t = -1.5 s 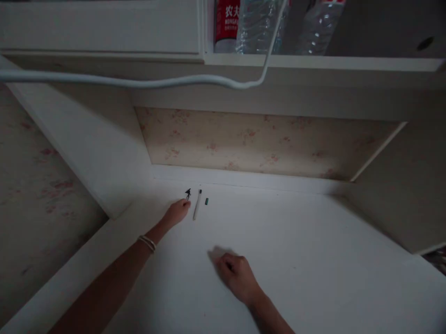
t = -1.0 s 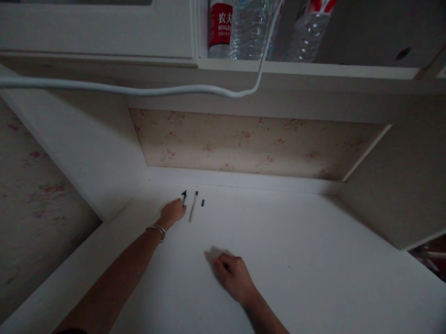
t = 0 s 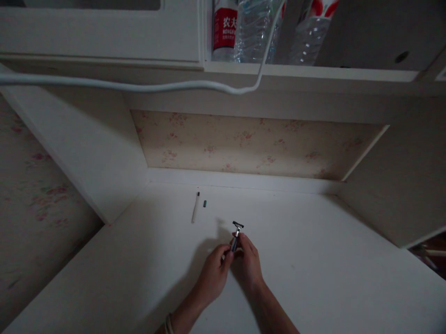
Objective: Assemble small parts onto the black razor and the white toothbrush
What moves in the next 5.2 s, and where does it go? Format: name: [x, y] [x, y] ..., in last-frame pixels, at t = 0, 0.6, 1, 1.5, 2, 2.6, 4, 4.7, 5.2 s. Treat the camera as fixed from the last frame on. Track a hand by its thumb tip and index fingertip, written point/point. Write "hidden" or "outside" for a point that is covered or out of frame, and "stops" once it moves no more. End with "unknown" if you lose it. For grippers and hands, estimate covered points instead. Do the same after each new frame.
black and silver razor handle: [235, 243] [240, 259] [230, 271] [229, 272] [229, 274] [235, 265] [241, 231] stops
green and black razor cartridge: [238, 225] [239, 232] [225, 241] [224, 242] [224, 243] [214, 234] [226, 245] [226, 244] [223, 242]
left hand: [233, 252]/[236, 249] [220, 241]/[226, 242] [218, 242]/[229, 240] [218, 245]/[229, 242] [218, 246]/[228, 244] [208, 235]/[218, 234] [228, 252]/[225, 240] [227, 250]/[224, 238] [225, 249]/[222, 236]
right hand: [241, 235]/[233, 236] [244, 240]/[236, 242] [228, 253]/[225, 266] [228, 254]/[225, 266] [227, 255]/[225, 271] [236, 248]/[226, 258] [241, 231]/[240, 236] [238, 230]/[239, 237] [237, 240]/[232, 243]

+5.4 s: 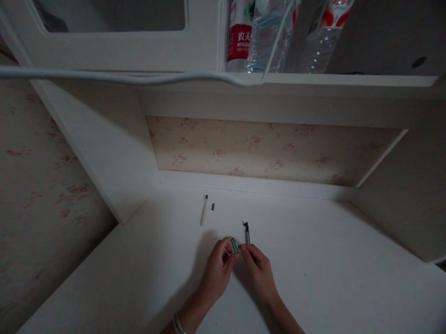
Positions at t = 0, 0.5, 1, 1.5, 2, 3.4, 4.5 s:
green and black razor cartridge: [235, 246] [237, 247] [238, 247] [239, 253] [231, 244] [213, 228] [208, 226]
white toothbrush: [203, 211] [203, 211] [203, 211] [203, 211] [203, 211] [216, 220] [223, 247]
left hand: [235, 253]/[234, 240] [231, 257]/[236, 242] [232, 261]/[239, 243] [234, 251]/[238, 249] [227, 246]/[228, 245] [208, 234]/[209, 229] [205, 232]/[205, 227]
right hand: [244, 247]/[238, 251] [238, 252]/[236, 252] [241, 253]/[237, 250] [241, 258]/[235, 250] [243, 251]/[241, 239] [217, 232]/[214, 225] [228, 261]/[222, 264]

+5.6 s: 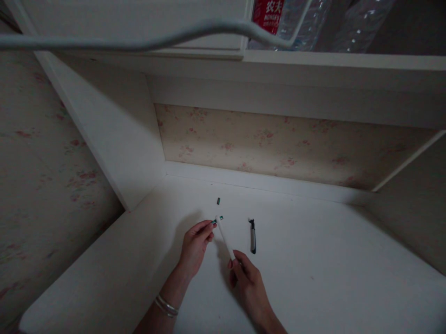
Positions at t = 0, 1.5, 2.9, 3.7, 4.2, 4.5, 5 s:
white toothbrush: [228, 247] [222, 249] [220, 252] [228, 245] [223, 249] [222, 250] [229, 246]
left hand: [213, 227]/[213, 222] [213, 227]/[213, 224] [218, 233]/[218, 229] [216, 230]/[216, 226] stops

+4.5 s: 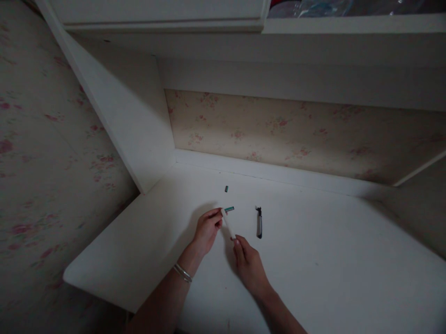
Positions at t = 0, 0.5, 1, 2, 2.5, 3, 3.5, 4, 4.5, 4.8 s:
green and black razor cartridge: [229, 210] [227, 210] [230, 209] [230, 209] [228, 210] [230, 209] [230, 209] [233, 210] [234, 211] [240, 219]
white toothbrush: [231, 230] [237, 227] [231, 230] [233, 230] [239, 227] [234, 229] [250, 223] [317, 216] stops
left hand: [226, 215]/[225, 212] [225, 214]/[224, 210] [226, 214]/[225, 211] [225, 214]/[225, 211] [225, 214]/[224, 211] [225, 214]/[225, 211] [225, 213]/[225, 210] [226, 213]/[225, 211] [228, 215]/[227, 211] [233, 219]/[234, 217]
right hand: [238, 240]/[231, 240] [242, 239]/[235, 240] [238, 240]/[231, 239] [240, 240]/[233, 240] [243, 238]/[237, 238] [240, 241]/[233, 241] [254, 234]/[247, 232] [313, 218]/[312, 219] [318, 221]/[317, 221] [308, 213]/[306, 211]

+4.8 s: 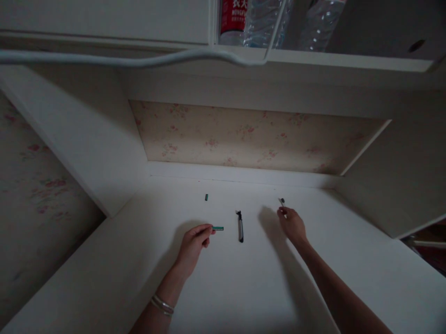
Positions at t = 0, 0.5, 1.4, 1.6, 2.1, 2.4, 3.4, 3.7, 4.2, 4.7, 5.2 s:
black and silver razor handle: [240, 227] [240, 227] [240, 227] [240, 227] [240, 227] [240, 227] [240, 227] [242, 222] [240, 220] [234, 252] [231, 260]
green and black razor cartridge: [218, 228] [219, 232] [251, 215] [284, 207] [295, 211] stops
small dark razor cartridge: [206, 198] [206, 198] [206, 198] [206, 198] [206, 198] [206, 198] hidden hidden [213, 221] [213, 226] [220, 233]
left hand: [212, 229]/[213, 226] [214, 231]/[216, 230] [215, 232]/[216, 230] [218, 235]/[219, 233] [218, 234]/[220, 233] [218, 235]/[219, 234] [207, 201]/[211, 198] [210, 200]/[212, 198] [208, 223]/[212, 219] [206, 229]/[213, 223] [215, 237]/[220, 229]
right hand: [279, 211]/[278, 209] [224, 238]/[220, 233] [257, 221]/[254, 219] [287, 212]/[288, 212] [295, 213]/[301, 218] [296, 214]/[301, 219] [251, 235]/[247, 236] [241, 224]/[243, 217] [240, 222]/[236, 219] [233, 236]/[228, 241] [230, 243]/[226, 257]

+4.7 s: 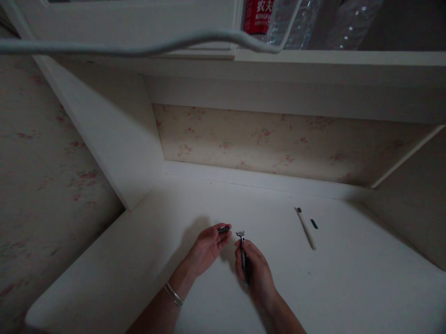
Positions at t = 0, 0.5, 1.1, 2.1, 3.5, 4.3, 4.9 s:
black and silver razor handle: [245, 259] [241, 267] [241, 268] [242, 269] [238, 272] stops
small dark razor cartridge: [224, 229] [231, 237] [232, 239] [233, 240] [229, 247] stops
left hand: [217, 231]/[223, 226] [225, 240]/[230, 233] [227, 244]/[232, 235] [228, 246]/[234, 238] [222, 254]/[229, 237] [223, 251]/[231, 240] [225, 254]/[230, 240]
right hand: [244, 241]/[238, 246] [240, 248]/[236, 262] [238, 248]/[235, 263] [238, 249]/[236, 264] [235, 254]/[229, 269] [237, 254]/[229, 270] [236, 255]/[235, 272]

